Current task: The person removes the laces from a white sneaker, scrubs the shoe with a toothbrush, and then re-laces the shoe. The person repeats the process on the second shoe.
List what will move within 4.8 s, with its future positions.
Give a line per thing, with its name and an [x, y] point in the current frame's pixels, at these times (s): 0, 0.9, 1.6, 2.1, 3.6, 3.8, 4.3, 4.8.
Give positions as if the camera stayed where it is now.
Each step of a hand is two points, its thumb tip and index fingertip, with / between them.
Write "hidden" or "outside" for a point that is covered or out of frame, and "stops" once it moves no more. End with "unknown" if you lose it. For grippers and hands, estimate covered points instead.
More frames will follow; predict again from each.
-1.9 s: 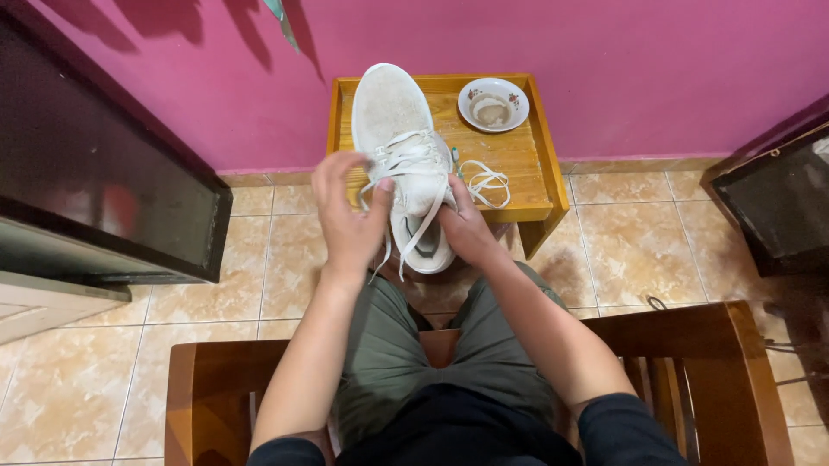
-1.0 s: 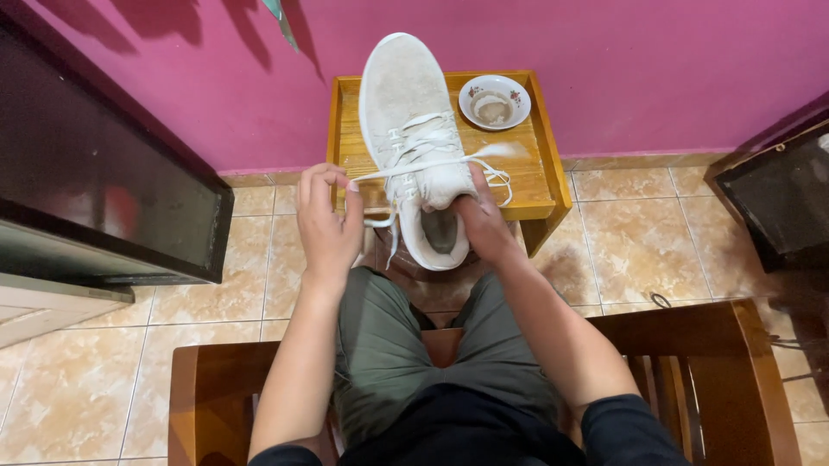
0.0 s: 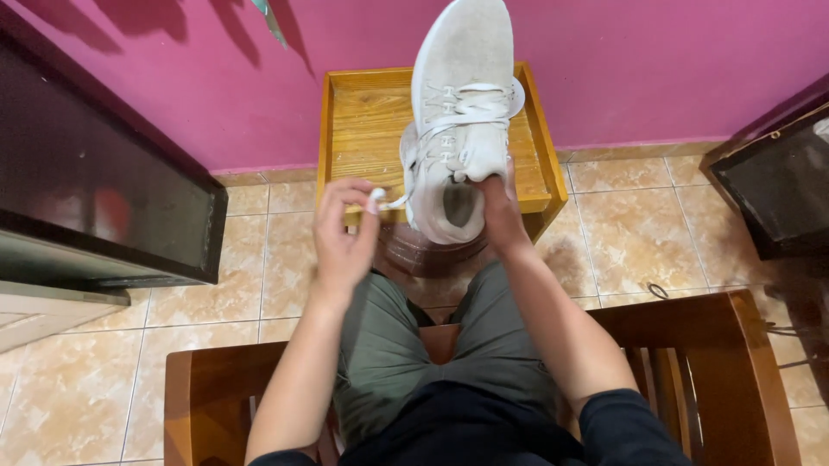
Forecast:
white sneaker: [461, 124] [423, 134] [405, 154] [406, 157] [413, 157] [418, 155] [411, 154] [420, 162]
white shoelace: [438, 140] [430, 138] [408, 152] [393, 150] [382, 149] [388, 142] [411, 154] [364, 155]
left hand: [374, 199]/[372, 207] [417, 180]/[417, 168] [404, 146]/[387, 129] [309, 108]/[309, 112] [314, 102]/[307, 104] [328, 118]/[328, 143] [397, 166]/[388, 166] [246, 106]/[246, 111]
right hand: [479, 171]/[487, 135] [455, 199]/[462, 151] [454, 218]/[445, 161] [454, 215]/[449, 166] [454, 209]/[448, 165] [457, 208]/[454, 163] [450, 207]/[447, 162] [462, 209]/[457, 166]

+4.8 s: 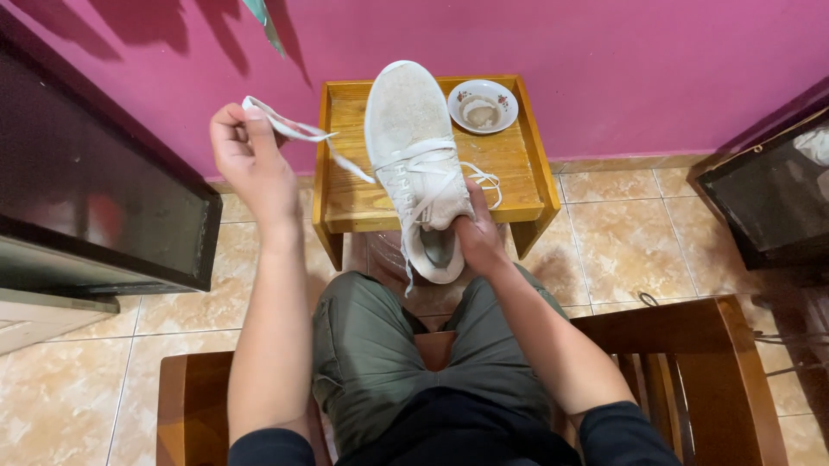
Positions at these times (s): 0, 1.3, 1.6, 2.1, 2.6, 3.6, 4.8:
white sneaker: [417, 170] [403, 173] [403, 168] [403, 169] [413, 163] [401, 161] [403, 157]
white shoelace: [363, 162] [399, 165] [414, 161] [418, 161] [416, 156] [435, 177] [419, 157]
left hand: [248, 113]/[248, 117] [372, 171]/[367, 172] [407, 181]/[399, 162] [417, 170]/[411, 168] [397, 175]/[380, 151] [419, 175]/[421, 162] [417, 167]/[408, 169]
right hand: [458, 216]/[453, 174] [449, 220]/[437, 181] [447, 220]/[437, 174] [445, 223]/[439, 178] [454, 217]/[449, 173] [444, 224]/[440, 175] [443, 212]/[435, 175]

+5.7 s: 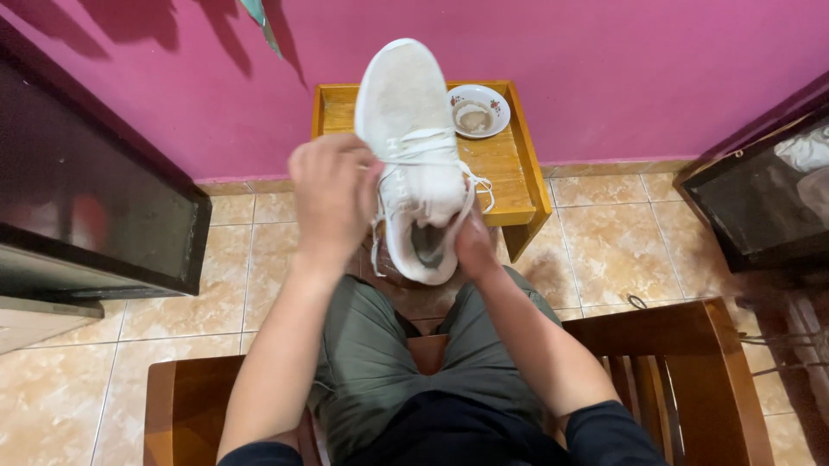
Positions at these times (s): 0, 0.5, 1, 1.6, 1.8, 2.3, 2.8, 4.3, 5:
white sneaker: [413, 159] [399, 159] [442, 141] [417, 146] [416, 146] [417, 146] [413, 161] [406, 166] [409, 168]
white shoelace: [408, 158] [416, 156] [406, 166] [417, 146] [421, 142] [409, 168] [410, 171] [391, 173] [394, 175]
left hand: [383, 165]/[374, 165] [424, 181]/[416, 172] [345, 177]/[339, 179] [423, 170]/[422, 163] [421, 179]/[425, 181] [397, 168]/[398, 146] [403, 106]/[389, 109] [386, 167]/[377, 167] [395, 165]/[377, 160]
right hand: [454, 210]/[462, 174] [440, 222]/[433, 176] [468, 194]/[470, 156] [454, 207]/[456, 168] [455, 209]/[460, 171] [454, 207]/[455, 164] [449, 225]/[448, 174] stops

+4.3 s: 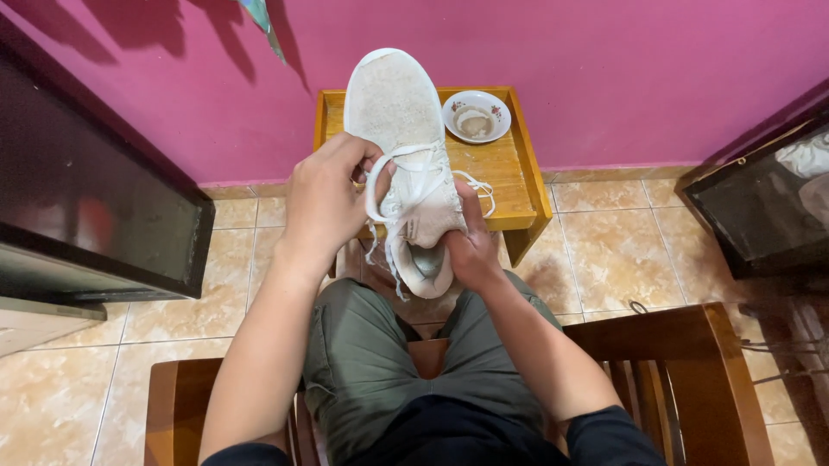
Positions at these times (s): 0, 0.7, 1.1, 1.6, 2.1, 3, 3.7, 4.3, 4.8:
white sneaker: [407, 168] [410, 170] [416, 166] [422, 161] [426, 160] [426, 159] [417, 165] stops
white shoelace: [392, 175] [395, 176] [375, 154] [410, 159] [383, 150] [372, 186] [413, 184] [423, 161] [411, 153]
left hand: [388, 168]/[378, 169] [396, 166]/[378, 162] [344, 126]/[333, 128] [392, 161]/[397, 151] [302, 109]/[299, 110] [266, 79]/[266, 79] [416, 159]/[409, 156] [414, 171]/[415, 132] [330, 125]/[327, 124]
right hand: [452, 226]/[446, 174] [451, 222]/[448, 174] [458, 218]/[455, 173] [463, 217]/[459, 173] [465, 209]/[469, 173] [468, 217]/[465, 174] [459, 229]/[454, 182] [461, 228]/[453, 185] [465, 222]/[461, 183]

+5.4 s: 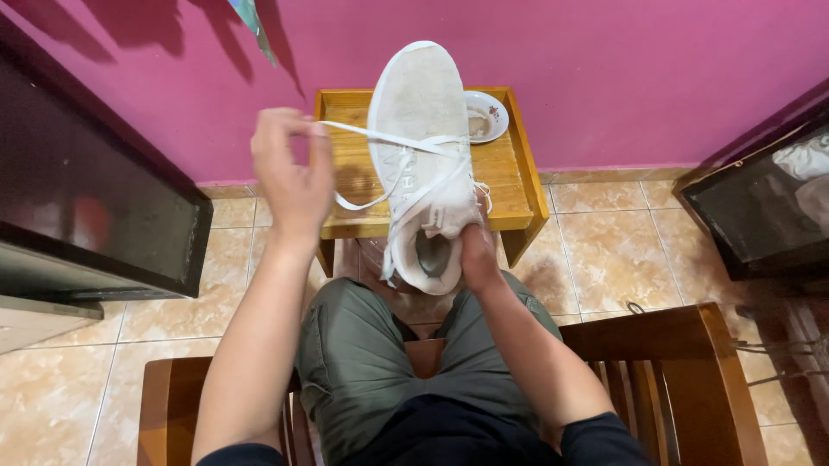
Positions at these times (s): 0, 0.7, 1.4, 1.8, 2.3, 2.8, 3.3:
white sneaker: [424, 166] [424, 162] [410, 164] [428, 162] [407, 190] [420, 224] [492, 233]
white shoelace: [395, 155] [403, 162] [423, 152] [393, 183] [395, 161] [324, 156] [279, 180]
left hand: [316, 123]/[318, 134] [337, 131]/[335, 143] [412, 144]/[406, 141] [347, 142]/[340, 131] [383, 135]/[378, 136] [220, 113]/[227, 110] [39, 147]/[40, 141]
right hand: [470, 216]/[458, 187] [463, 223]/[450, 192] [449, 221]/[445, 183] [447, 203]/[447, 175] [434, 233]/[437, 188] [465, 243]/[453, 226] [524, 261]/[512, 256]

